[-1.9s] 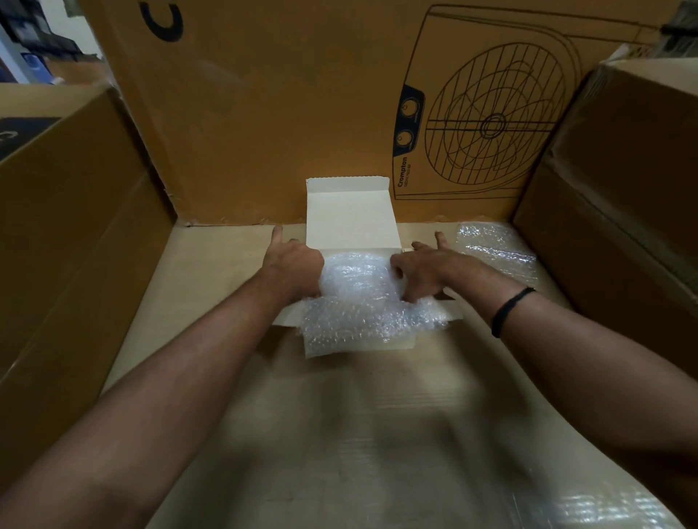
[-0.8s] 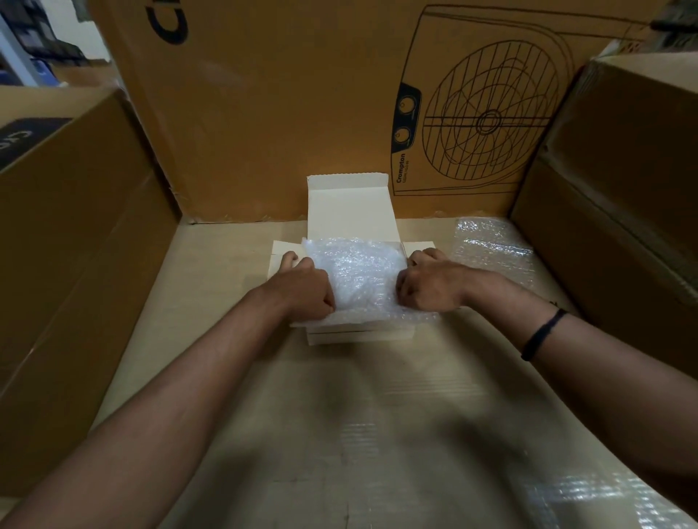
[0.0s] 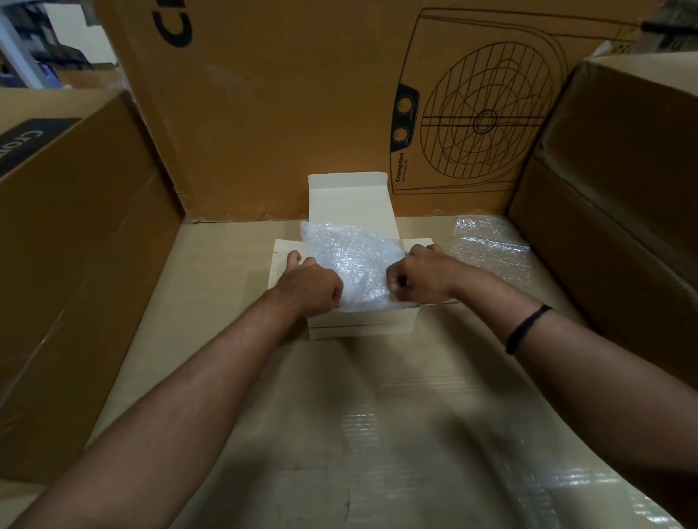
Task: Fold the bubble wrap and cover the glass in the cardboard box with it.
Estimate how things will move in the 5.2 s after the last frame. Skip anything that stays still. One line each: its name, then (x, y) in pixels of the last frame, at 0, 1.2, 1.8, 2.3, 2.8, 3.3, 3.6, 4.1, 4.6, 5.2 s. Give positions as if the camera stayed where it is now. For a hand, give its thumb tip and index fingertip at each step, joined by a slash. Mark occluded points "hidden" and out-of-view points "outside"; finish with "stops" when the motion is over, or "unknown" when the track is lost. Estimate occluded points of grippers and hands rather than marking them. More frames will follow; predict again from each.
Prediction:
left hand: (334, 294)/(330, 303) (333, 311)/(323, 234) (334, 310)/(315, 267) (334, 312)/(331, 256) (332, 315)/(327, 259) (332, 312)/(330, 244) (335, 311)/(330, 242) (322, 294)/(319, 288) (323, 297)/(318, 292) (332, 308)/(323, 293)
right hand: (391, 292)/(398, 293) (400, 312)/(387, 239) (403, 307)/(377, 235) (399, 307)/(364, 247) (398, 313)/(382, 259) (406, 308)/(404, 270) (407, 305)/(402, 276) (406, 306)/(398, 274) (406, 309)/(402, 277) (354, 301)/(344, 255)

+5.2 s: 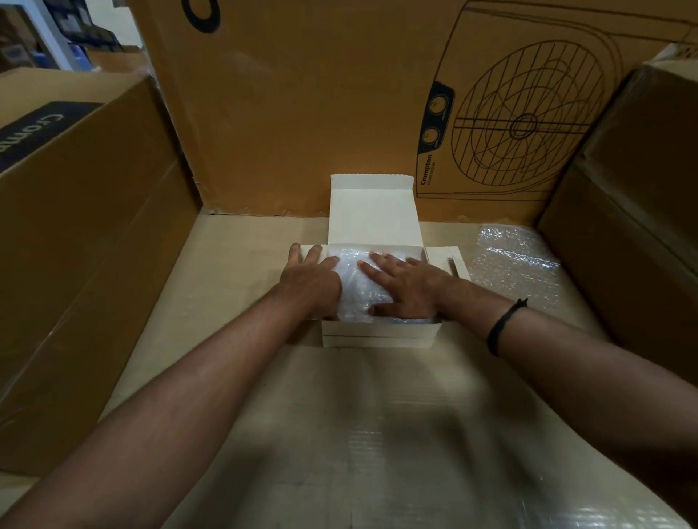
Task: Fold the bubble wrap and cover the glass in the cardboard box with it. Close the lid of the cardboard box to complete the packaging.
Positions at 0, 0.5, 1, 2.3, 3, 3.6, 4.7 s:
bubble wrap sheet: (365, 286) (373, 286) (378, 288) (388, 291) stops
left hand: (346, 316)/(337, 299) (340, 311)/(333, 299) (338, 314)/(330, 288) (365, 288)/(354, 259) (357, 281)/(348, 255) (355, 282)/(347, 255) (330, 232)/(309, 207)
right hand: (369, 310)/(362, 260) (394, 322)/(407, 263) (401, 318)/(411, 258) (464, 289)/(459, 283) (391, 276)/(396, 252) (391, 291)/(396, 262) (420, 174)/(418, 177)

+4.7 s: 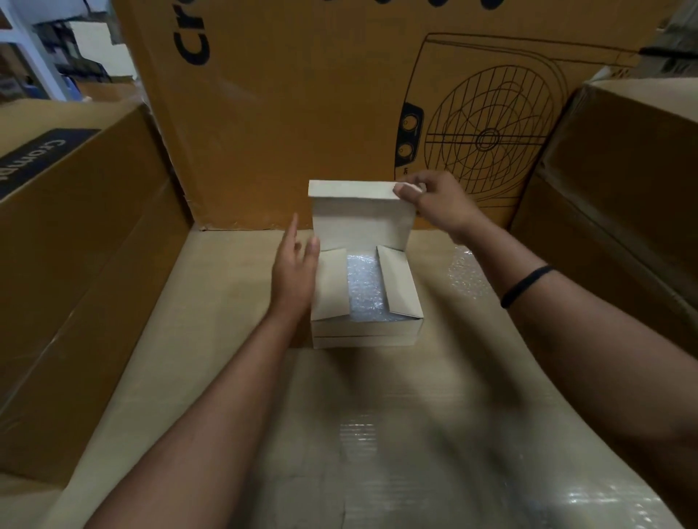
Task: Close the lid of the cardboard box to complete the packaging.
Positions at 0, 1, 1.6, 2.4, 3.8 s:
small white cardboard box: (364, 286) (364, 301) (363, 302) (365, 300) (366, 251)
left hand: (315, 238)/(295, 217) (319, 310)/(317, 286) (320, 317)/(320, 297) (338, 276)/(336, 258) (343, 283)/(338, 250)
right hand: (394, 183)/(394, 186) (398, 307)/(397, 288) (395, 313)/(396, 292) (380, 271)/(385, 249) (397, 284)/(390, 245)

